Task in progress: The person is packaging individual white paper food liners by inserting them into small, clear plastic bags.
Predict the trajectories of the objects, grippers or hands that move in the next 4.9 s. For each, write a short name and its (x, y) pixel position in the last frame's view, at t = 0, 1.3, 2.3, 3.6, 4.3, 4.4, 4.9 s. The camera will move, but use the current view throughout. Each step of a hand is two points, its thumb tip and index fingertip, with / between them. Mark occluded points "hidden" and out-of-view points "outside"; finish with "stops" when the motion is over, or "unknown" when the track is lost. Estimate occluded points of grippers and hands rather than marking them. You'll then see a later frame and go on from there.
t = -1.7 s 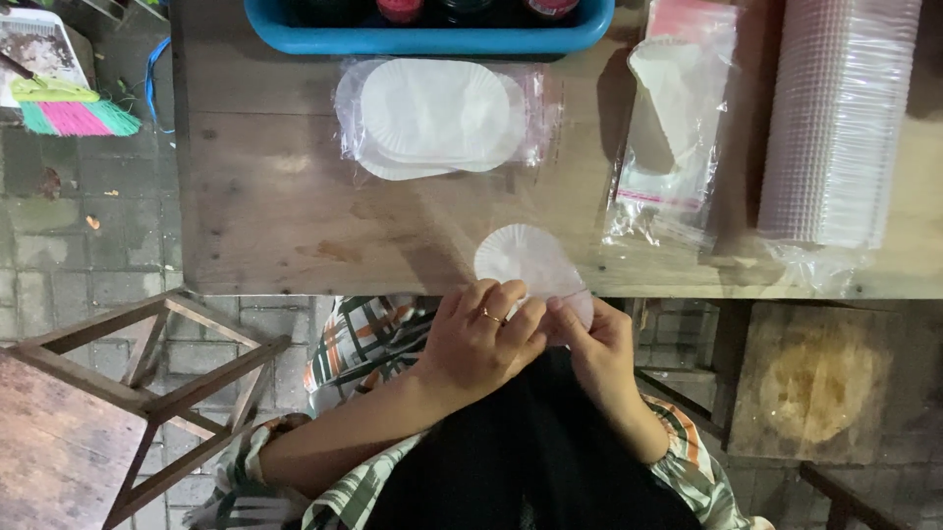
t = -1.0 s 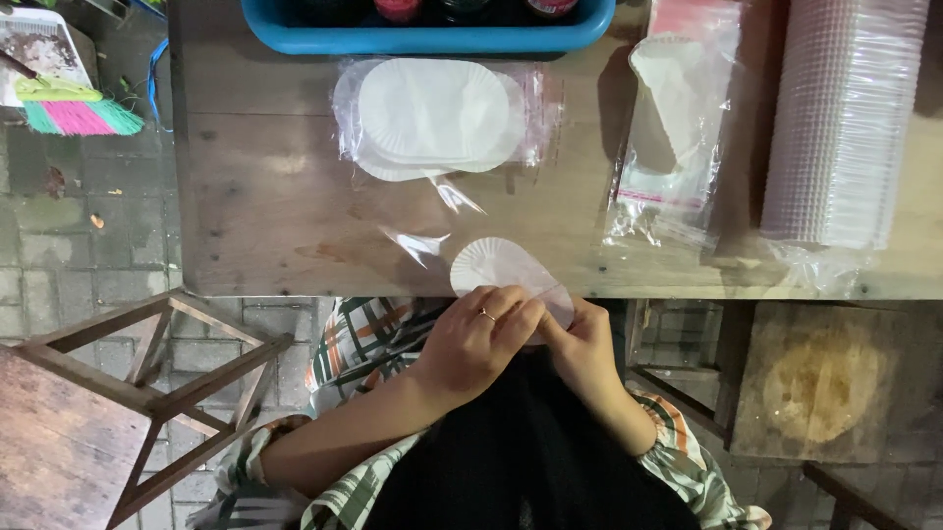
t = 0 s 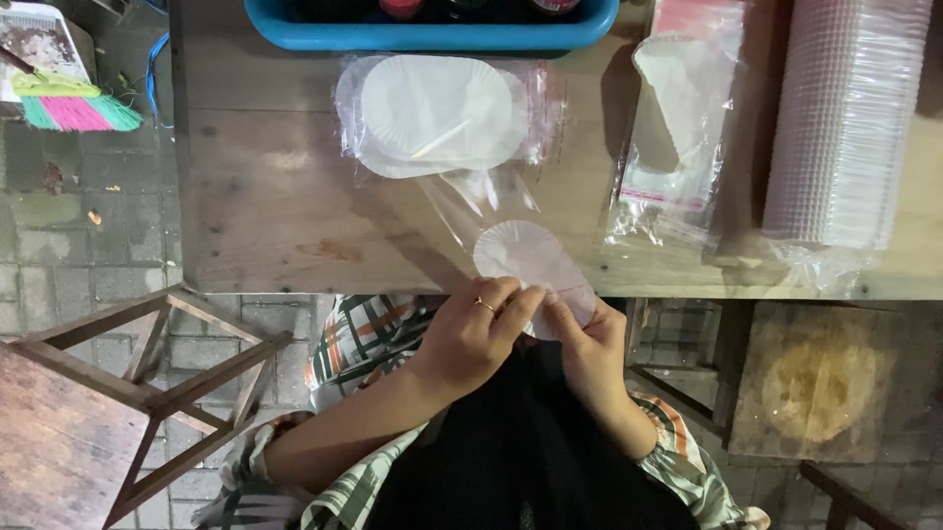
white oval paper liner: (533, 280) (548, 281) (524, 281) (537, 272) (519, 262) stops
small clear plastic bag: (497, 228) (525, 236) (490, 216) (510, 232) (477, 213) stops
left hand: (513, 289)/(535, 294) (504, 297)/(447, 244) (475, 229)/(487, 211) (543, 294)/(545, 294) (530, 284)/(535, 291) (526, 277)/(532, 283) (523, 270)/(530, 278)
right hand: (543, 290)/(548, 318) (540, 288)/(557, 301) (534, 300)/(544, 324) (540, 289)/(550, 311) (536, 285)/(535, 309) stops

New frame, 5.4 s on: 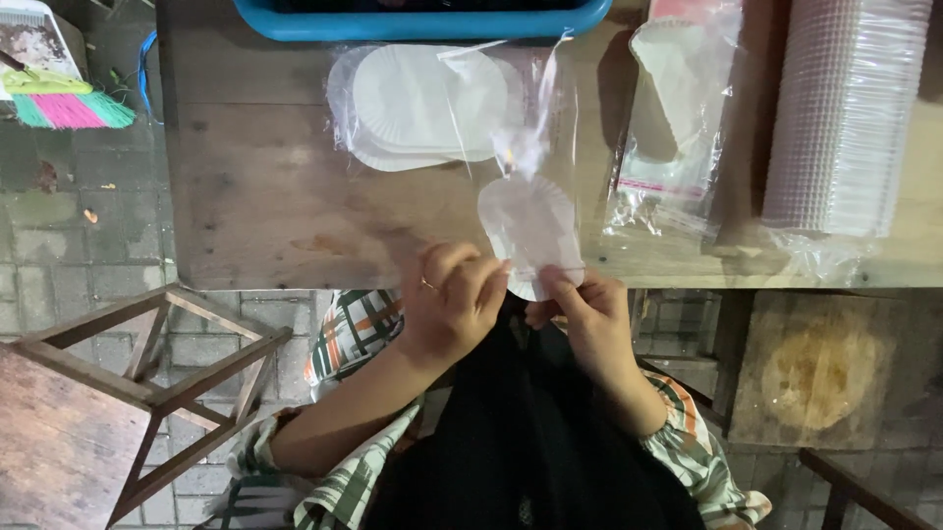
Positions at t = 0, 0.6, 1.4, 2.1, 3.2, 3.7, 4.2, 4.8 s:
white oval paper liner: (530, 238) (544, 232) (503, 250) (519, 242) (515, 246) (511, 245) (516, 245) (522, 238)
small clear plastic bag: (519, 169) (547, 165) (489, 222) (508, 229) (504, 233) (501, 229) (508, 227) (513, 225)
left hand: (501, 262)/(498, 264) (501, 263)/(507, 263) (505, 241)/(482, 176) (534, 275)/(549, 236) (517, 265)/(522, 264) (535, 269)/(532, 273) (513, 253)/(516, 257) (512, 271)/(527, 272)
right hand: (548, 277)/(541, 297) (553, 273)/(546, 286) (521, 288)/(522, 313) (538, 267)/(534, 300) (534, 276)/(542, 307) (539, 277)/(544, 305) (536, 274)/(543, 308) (538, 263)/(538, 298)

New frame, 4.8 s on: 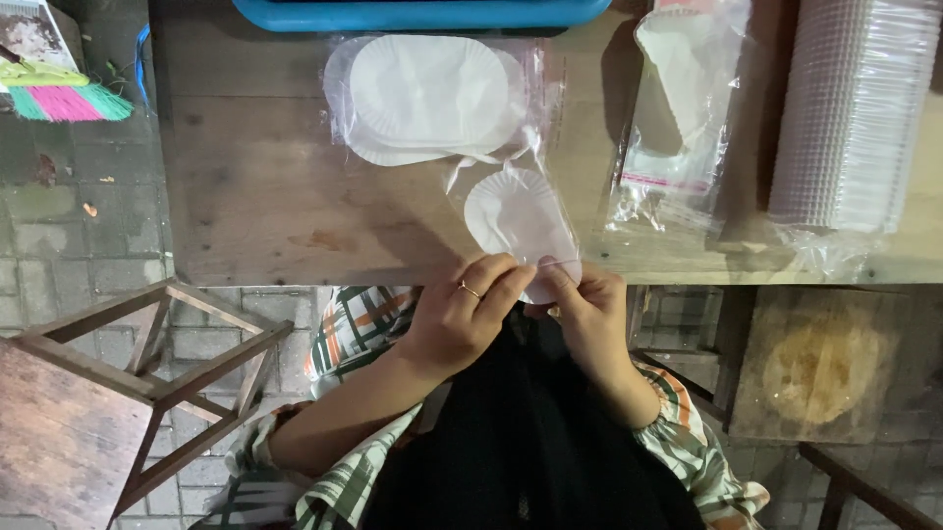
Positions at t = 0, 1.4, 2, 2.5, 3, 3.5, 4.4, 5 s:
white oval paper liner: (522, 236) (513, 306) (509, 246) (536, 225) (546, 223) (550, 224) (554, 221) (544, 213)
small clear plastic bag: (513, 222) (505, 294) (500, 234) (535, 207) (546, 208) (549, 214) (551, 214) (541, 210)
left hand: (512, 269)/(527, 271) (515, 331)/(521, 333) (530, 279)/(534, 285) (513, 258)/(515, 260) (509, 264)/(517, 261) (520, 268)/(529, 266) (550, 263)/(550, 269) (554, 257)/(552, 262)
right hand: (538, 261)/(538, 296) (530, 337)/(528, 364) (534, 279)/(533, 303) (553, 262)/(550, 290) (540, 274)/(539, 280) (543, 277)/(548, 285) (558, 281)/(564, 303) (557, 271)/(556, 287)

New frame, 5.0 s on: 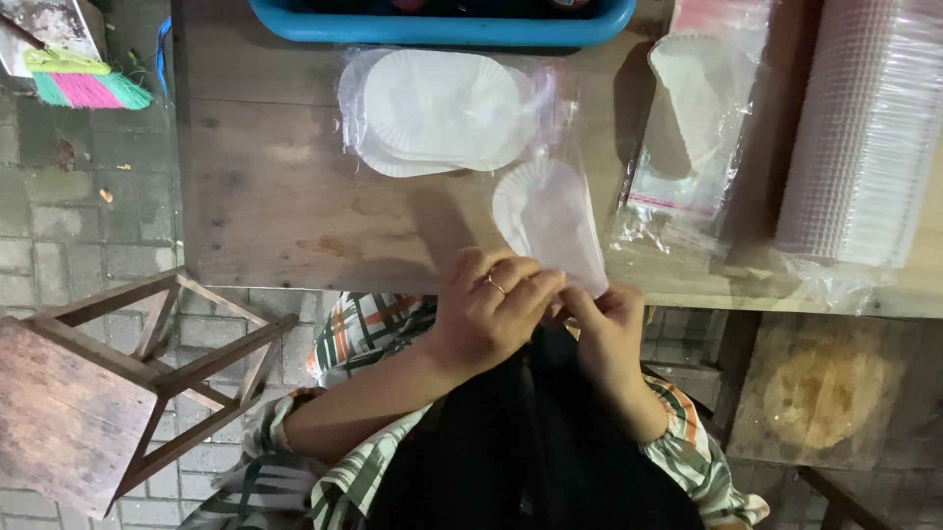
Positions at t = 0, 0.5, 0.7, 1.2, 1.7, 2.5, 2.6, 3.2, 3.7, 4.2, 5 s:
white oval paper liner: (550, 228) (548, 211) (545, 209) (533, 206) (518, 203) (505, 210) (505, 212) (500, 211) (506, 256) (486, 263) (487, 282)
small clear plastic bag: (547, 225) (546, 216) (545, 216) (535, 216) (522, 216) (518, 225) (518, 226) (513, 222) (520, 259) (515, 264) (512, 281)
left hand: (556, 275)/(554, 279) (568, 275)/(564, 274) (571, 282)/(565, 279) (569, 282)/(564, 281) (565, 286)/(566, 283) (578, 306)/(575, 303) (580, 309)/(577, 304) (454, 211)/(428, 160) (465, 237)/(466, 209) (454, 258)/(458, 223) (452, 272)/(456, 241)
right hand: (559, 286)/(558, 302) (563, 277)/(558, 304) (568, 277)/(560, 300) (569, 269)/(562, 292) (562, 276)/(564, 282) (561, 264)/(565, 269) (562, 262)/(568, 270) (558, 267)/(565, 249) (599, 278)/(593, 267) (652, 272)/(650, 265) (616, 260)/(616, 263)

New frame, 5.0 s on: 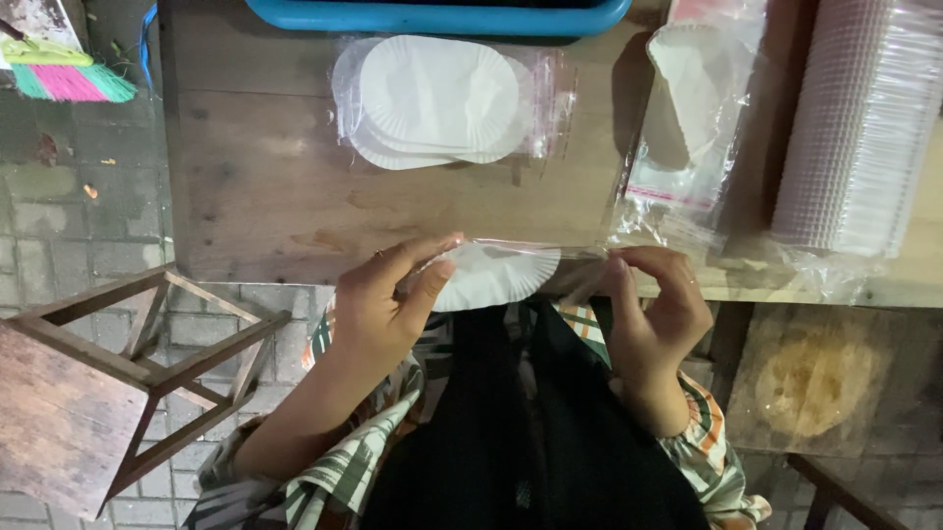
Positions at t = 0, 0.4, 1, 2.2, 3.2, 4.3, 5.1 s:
white oval paper liner: (486, 275) (486, 273) (489, 294) (514, 255) (476, 241) (452, 97) (431, 78)
small clear plastic bag: (511, 274) (510, 272) (501, 294) (514, 258) (486, 245) (461, 98) (445, 80)
left hand: (451, 266)/(455, 234) (422, 258)/(452, 238) (446, 261)/(464, 248) (498, 288)/(465, 208) (443, 222)/(428, 207) (387, 119)/(360, 71) (451, 128)/(428, 76)
right hand: (615, 252)/(614, 255) (630, 254)/(621, 257) (539, 319)/(553, 271) (536, 269)/(539, 269) (537, 278)/(555, 241) (627, 225)/(662, 179) (519, 88)/(497, 67)

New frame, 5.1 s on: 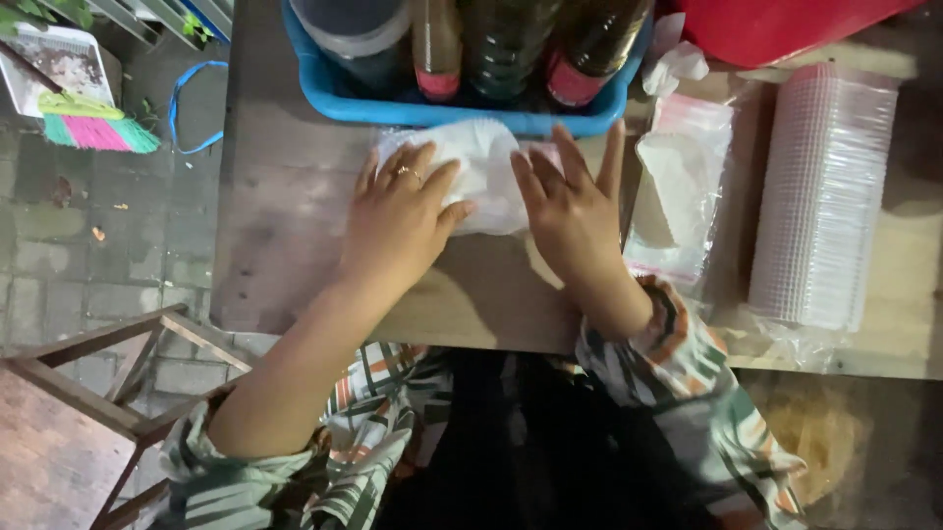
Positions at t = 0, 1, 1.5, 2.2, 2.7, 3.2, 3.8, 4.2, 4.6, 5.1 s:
small clear plastic bag: hidden hidden hidden hidden hidden hidden (679, 218) (749, 216) (540, 280) (511, 295)
left hand: (472, 205)/(455, 162) (458, 200)/(441, 145) (504, 197)/(494, 145) (430, 194)/(416, 144) (515, 217)/(483, 161) (475, 294)/(466, 232) (484, 298)/(478, 240) (509, 314)/(511, 258) (549, 311)/(565, 275) (518, 301)/(550, 271)
right hand: (534, 177)/(516, 160) (480, 208)/(492, 151) (497, 206)/(497, 154) (490, 204)/(494, 147) (561, 251)/(567, 201) (743, 273)/(760, 251) (673, 279)/(708, 245) (742, 288)/(744, 263) (546, 364)/(531, 347) (546, 380)/(532, 373)

